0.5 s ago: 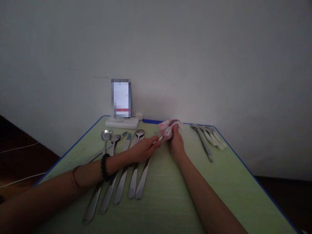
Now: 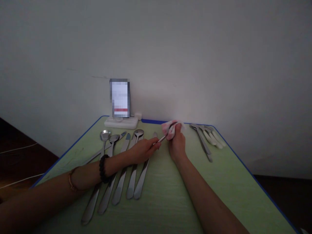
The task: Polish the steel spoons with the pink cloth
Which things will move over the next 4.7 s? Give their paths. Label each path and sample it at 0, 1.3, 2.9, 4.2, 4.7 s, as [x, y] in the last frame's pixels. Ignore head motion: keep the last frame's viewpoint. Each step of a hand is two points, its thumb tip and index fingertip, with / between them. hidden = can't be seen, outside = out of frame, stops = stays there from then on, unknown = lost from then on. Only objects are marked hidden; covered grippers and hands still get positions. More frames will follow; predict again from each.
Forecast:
steel spoon with round bowl: [163, 137] [162, 139] [166, 135] [168, 128] [168, 128]
left hand: [159, 144]/[156, 149] [159, 145]/[155, 149] [158, 146]/[155, 153] [159, 146]/[156, 152] [159, 157]/[158, 156]
right hand: [178, 125]/[168, 131] [168, 127]/[167, 130] [171, 125]/[167, 129] [168, 126]/[163, 133] unknown

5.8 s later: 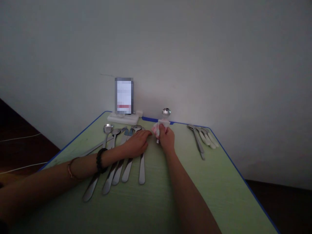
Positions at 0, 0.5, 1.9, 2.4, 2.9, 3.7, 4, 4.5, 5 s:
steel spoon with round bowl: [162, 127] [166, 125] [152, 131] [149, 131] [153, 134] [156, 137] [151, 132] [152, 131] [149, 130]
pink and white cloth: [160, 128] [163, 127] [160, 137] [159, 139] [159, 140] [157, 141] stops
left hand: [145, 142]/[153, 135] [150, 144]/[151, 133] [149, 131]/[151, 123] [148, 127]/[151, 126] [150, 131]/[153, 125] [149, 130]/[153, 124] [145, 123]/[148, 118] [149, 128]/[150, 121] [143, 123]/[146, 118]
right hand: [162, 124]/[160, 132] [165, 122]/[161, 131] [158, 133]/[157, 138] unknown

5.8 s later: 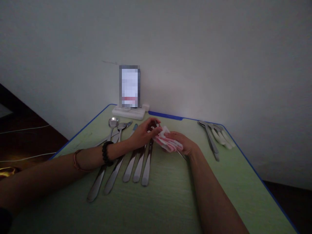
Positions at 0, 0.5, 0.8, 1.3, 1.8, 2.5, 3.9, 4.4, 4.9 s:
steel spoon with round bowl: [165, 135] [154, 127] [160, 132] [156, 127] [154, 120] [159, 121] [155, 120] [151, 117] [161, 117]
pink and white cloth: [168, 140] [166, 139] [166, 141] [165, 140] [168, 138] [168, 136] hidden [163, 134] [171, 124]
left hand: [161, 128]/[159, 123] [147, 110]/[147, 110] [157, 119]/[153, 120] [152, 112]/[152, 109] [145, 98]/[145, 96] [161, 117]/[164, 123] [159, 121]/[161, 125] [155, 117]/[156, 120] [157, 121]/[157, 130]

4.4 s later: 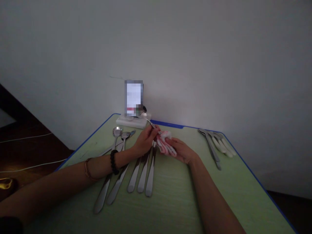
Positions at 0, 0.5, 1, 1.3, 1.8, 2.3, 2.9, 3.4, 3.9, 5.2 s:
steel spoon with round bowl: [154, 127] [163, 127] [166, 130] [167, 131] [167, 139] [171, 139] [168, 139] [168, 137] [168, 140] [174, 135]
pink and white cloth: [166, 144] [173, 134] [176, 130] [173, 127] [175, 131] [180, 130] [175, 131] [174, 129] [175, 128] [183, 129]
left hand: [157, 127]/[158, 130] [159, 131]/[160, 140] [161, 137]/[163, 143] [163, 138]/[164, 144] [164, 144]/[163, 147] [164, 147]/[161, 151] [163, 145]/[158, 152] [163, 146]/[156, 155] [167, 150]/[157, 157] [165, 141]/[159, 150]
right hand: [164, 138]/[161, 141] [178, 130]/[174, 127] [179, 127]/[178, 127] [180, 126]/[178, 125] [176, 130]/[176, 131] [181, 130]/[181, 131] [177, 133]/[179, 133] [176, 126]/[174, 126] [180, 124]/[174, 126] [189, 124]/[182, 130]

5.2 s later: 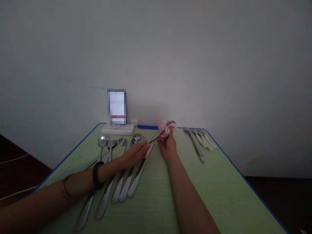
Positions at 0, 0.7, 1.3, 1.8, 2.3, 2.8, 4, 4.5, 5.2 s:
steel spoon with round bowl: [157, 136] [157, 134] [161, 138] [157, 131] [154, 130] [157, 132] [153, 134] [152, 132] [152, 138]
pink and white cloth: [166, 129] [161, 127] [171, 129] [163, 128] [162, 128] [162, 129] [161, 129] [157, 128] [160, 129]
left hand: [149, 143]/[144, 153] [149, 142]/[142, 153] [152, 145]/[145, 154] [145, 136]/[143, 147] [143, 135]/[141, 146] [144, 136]/[142, 147] [149, 140]/[146, 146] [147, 139]/[144, 148] [149, 144]/[145, 154]
right hand: [171, 124]/[166, 131] [171, 124]/[161, 129] [176, 127]/[169, 131] [167, 127]/[162, 128] [165, 132]/[164, 126] [162, 132]/[163, 127] [167, 128]/[166, 126] [162, 127]/[160, 125] [160, 129]/[160, 127]

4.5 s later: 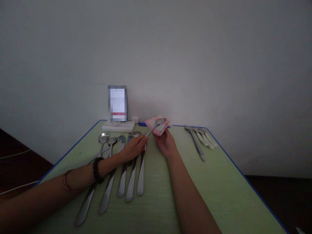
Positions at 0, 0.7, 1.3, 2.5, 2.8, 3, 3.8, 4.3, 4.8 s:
pink and white cloth: [158, 125] [161, 127] [157, 127] [165, 123] [161, 124] [164, 124] [162, 127] stops
left hand: [148, 136]/[144, 146] [150, 142]/[145, 151] [149, 142]/[145, 152] [146, 135]/[145, 145] [144, 134]/[144, 144] [146, 137]/[146, 145] [145, 134]/[142, 146] [146, 132]/[138, 142] unknown
right hand: [162, 125]/[161, 123] [161, 126]/[161, 125] [155, 129]/[155, 128] [165, 123]/[164, 122] [159, 126]/[159, 126] [162, 126]/[163, 126] [165, 129]/[166, 120] [175, 126]/[165, 120] [167, 126]/[166, 124]

